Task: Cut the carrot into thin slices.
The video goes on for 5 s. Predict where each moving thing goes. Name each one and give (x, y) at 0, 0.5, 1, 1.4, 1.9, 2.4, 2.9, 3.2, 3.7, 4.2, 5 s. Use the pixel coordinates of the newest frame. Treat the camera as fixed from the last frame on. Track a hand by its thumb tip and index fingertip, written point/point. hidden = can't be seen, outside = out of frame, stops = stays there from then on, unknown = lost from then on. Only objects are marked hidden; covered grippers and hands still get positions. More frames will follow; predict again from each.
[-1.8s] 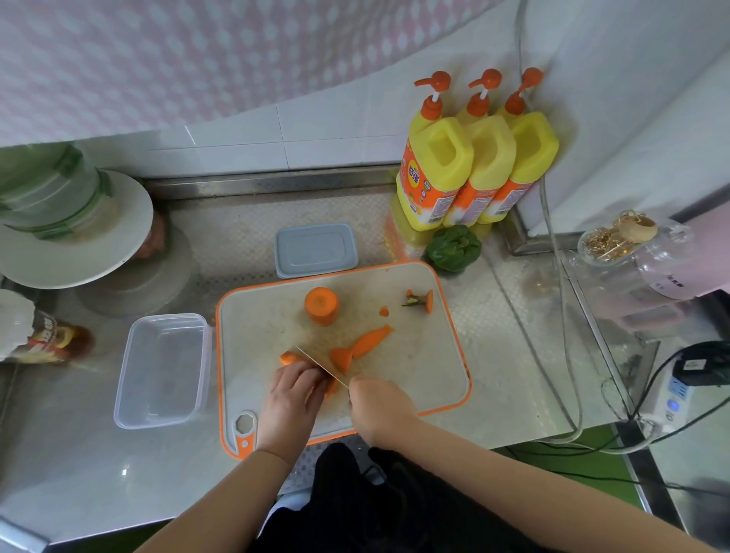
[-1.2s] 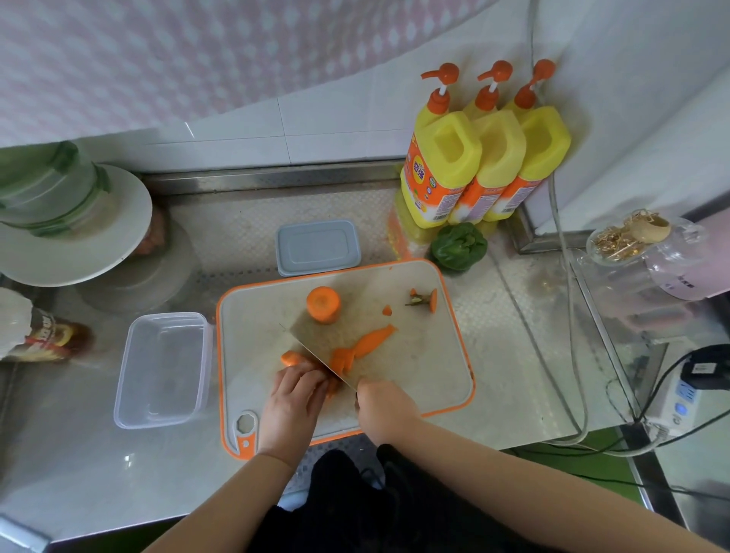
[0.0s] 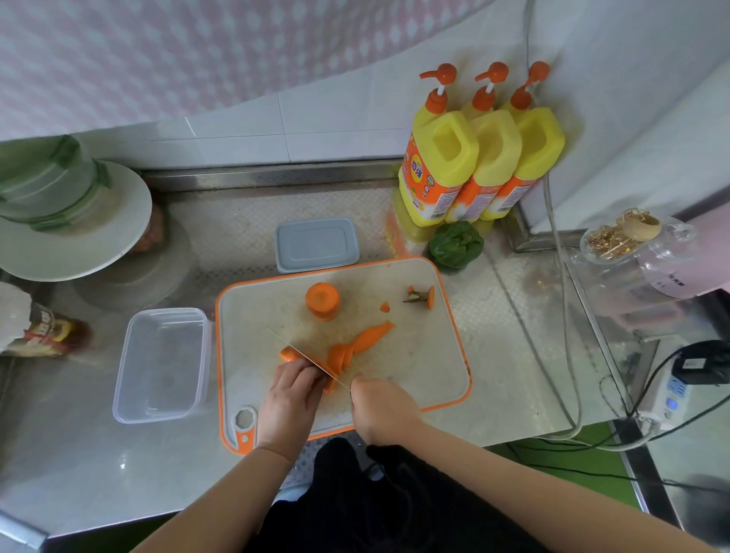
right hand: (365, 400)/(359, 398) (364, 396)/(361, 393) (361, 389)/(358, 387) (359, 389)/(363, 392) (369, 405)/(365, 397) (355, 387)/(351, 384) (360, 400)/(357, 389) (352, 402)/(339, 373) (355, 387)/(363, 385) (353, 388)/(357, 386) (366, 400)/(362, 390)

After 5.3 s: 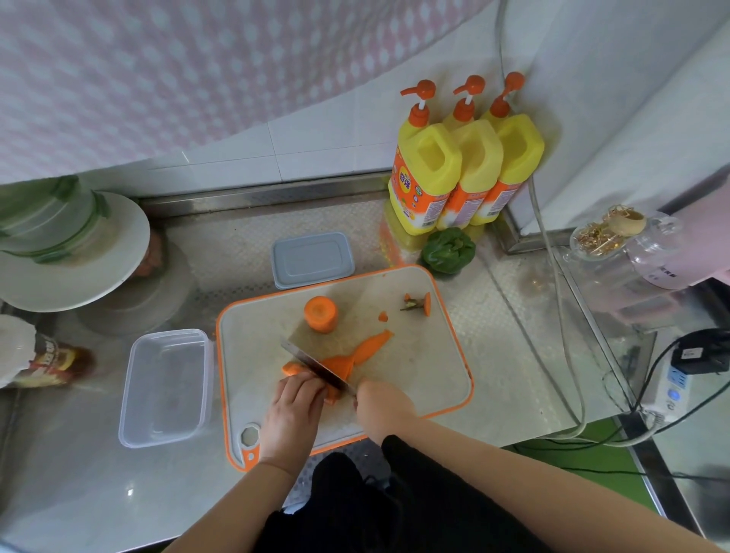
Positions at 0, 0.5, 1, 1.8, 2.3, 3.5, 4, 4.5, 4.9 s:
right hand: (360, 395)/(362, 392) (358, 402)/(361, 396) (368, 410)/(364, 402) (378, 414)/(373, 405) (370, 405)/(368, 397) (351, 401)/(356, 400) (359, 408)/(358, 405) (349, 397)/(349, 392) (365, 412)/(362, 406)

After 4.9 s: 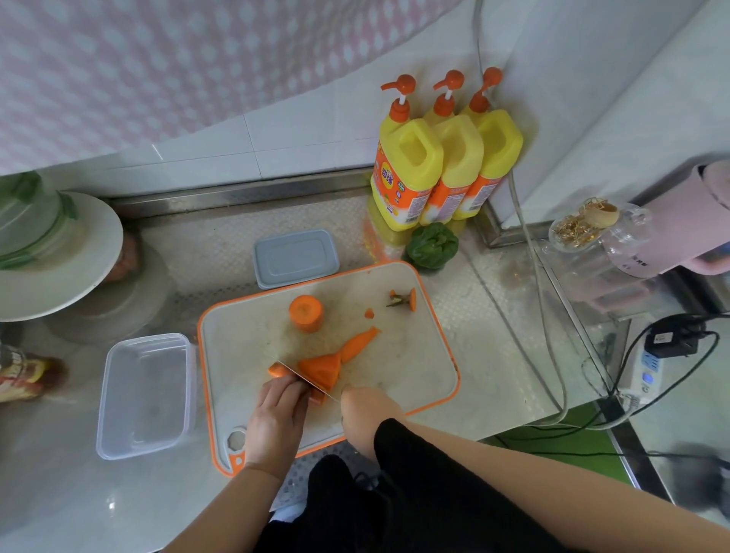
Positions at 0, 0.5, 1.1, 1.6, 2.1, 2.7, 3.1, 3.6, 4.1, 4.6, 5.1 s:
steel cleaver with black handle: (310, 382) (303, 370) (301, 376) (309, 381) (309, 384) (311, 370) (309, 382) (302, 381) (312, 384) (299, 370) (315, 379)
right hand: (354, 409)/(351, 404) (345, 393)/(344, 392) (343, 403)/(344, 372) (347, 406)/(347, 378) (335, 408)/(331, 376) (342, 394)/(348, 396) (345, 406)/(349, 408) (346, 408)/(343, 405) (356, 412)/(354, 402) (342, 396)/(339, 390) (356, 407)/(355, 406)

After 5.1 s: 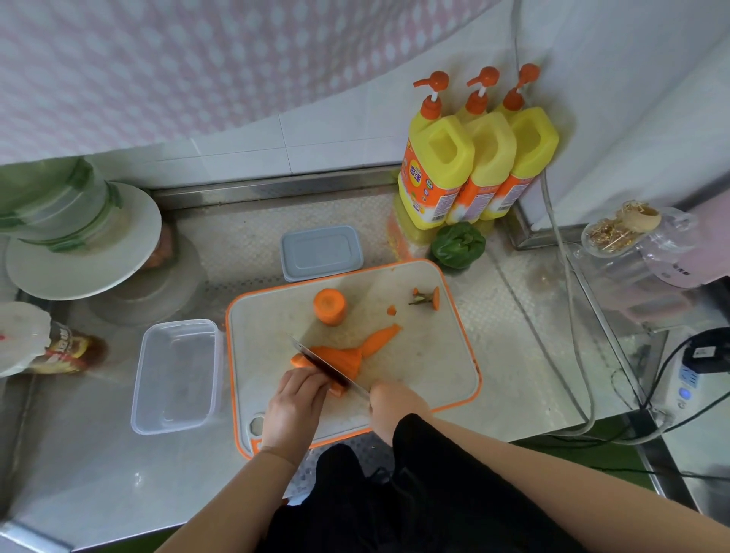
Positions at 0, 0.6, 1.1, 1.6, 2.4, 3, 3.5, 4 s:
steel cleaver with black handle: (335, 372) (331, 374) (327, 373) (326, 364) (328, 374) (319, 368) (325, 374) (315, 360)
right hand: (375, 402)/(374, 400) (367, 404)/(367, 400) (370, 410)/(366, 406) (363, 396)/(363, 396) (371, 411)/(369, 402) (357, 392)/(355, 387) (371, 407)/(368, 402) (356, 388)/(353, 387)

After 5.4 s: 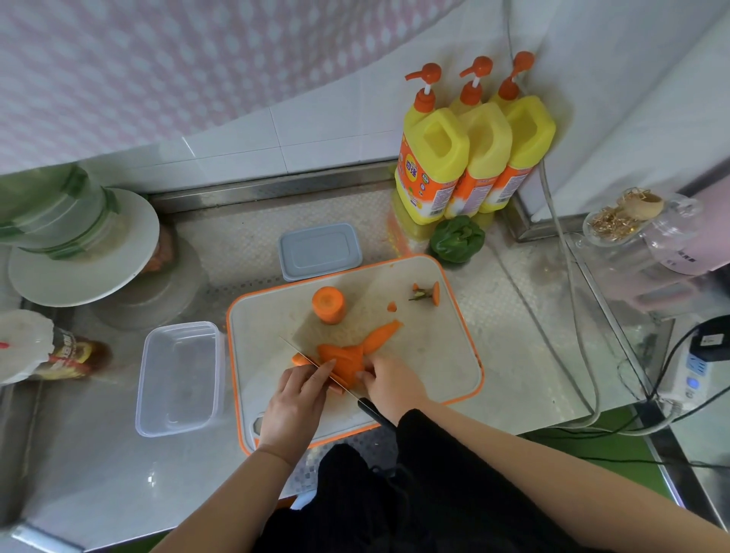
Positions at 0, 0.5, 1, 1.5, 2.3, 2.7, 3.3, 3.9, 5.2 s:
steel cleaver with black handle: (338, 380) (336, 379) (334, 378) (329, 367) (334, 361) (327, 362) (324, 372) (323, 372) (317, 367)
left hand: (326, 386)/(329, 360) (326, 385)/(328, 361) (326, 385)/(328, 362) (325, 379)/(314, 353) (326, 386)/(322, 380) (322, 384)/(325, 381) (318, 386)/(322, 376) stops
right hand: (358, 370)/(362, 372) (353, 369)/(358, 379) (351, 367)/(360, 372) (346, 401)/(350, 376) (363, 394)/(367, 383) (356, 389)/(364, 395) (362, 406)/(363, 405) (366, 406)/(364, 407) (362, 400)/(358, 396)

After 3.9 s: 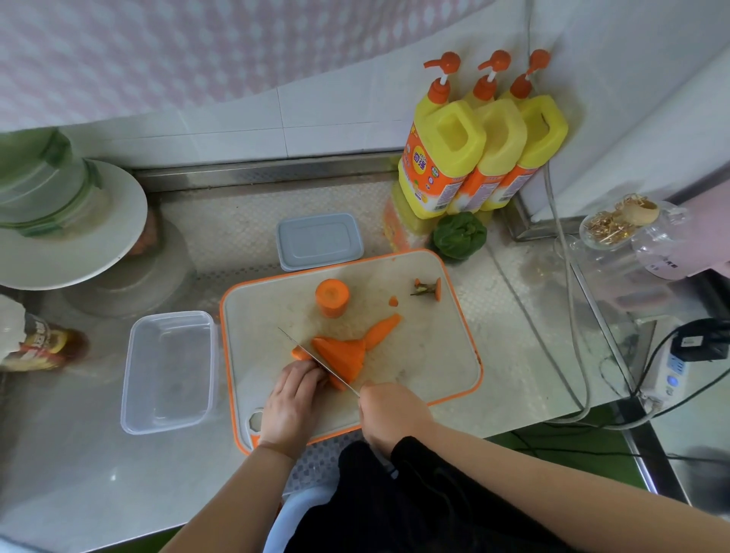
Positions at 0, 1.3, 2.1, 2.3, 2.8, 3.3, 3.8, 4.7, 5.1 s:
steel cleaver with black handle: (327, 367) (320, 362) (332, 369) (326, 365) (338, 369) (341, 376) (333, 369) (325, 361) (325, 361)
left hand: (319, 378)/(320, 369) (316, 381)/(322, 369) (318, 377)/(322, 369) (319, 378)/(322, 370) (328, 382)/(327, 353) (327, 383)/(324, 357) (319, 384)/(321, 354) (321, 374)/(321, 367) (315, 374)/(317, 367)
right hand: (373, 402)/(369, 403) (367, 396)/(361, 392) (373, 406)/(371, 403) (370, 400)/(366, 398) (355, 373)/(361, 400) (359, 369)/(374, 380) (346, 402)/(360, 386) (353, 387)/(360, 399) (355, 386)/(364, 391)

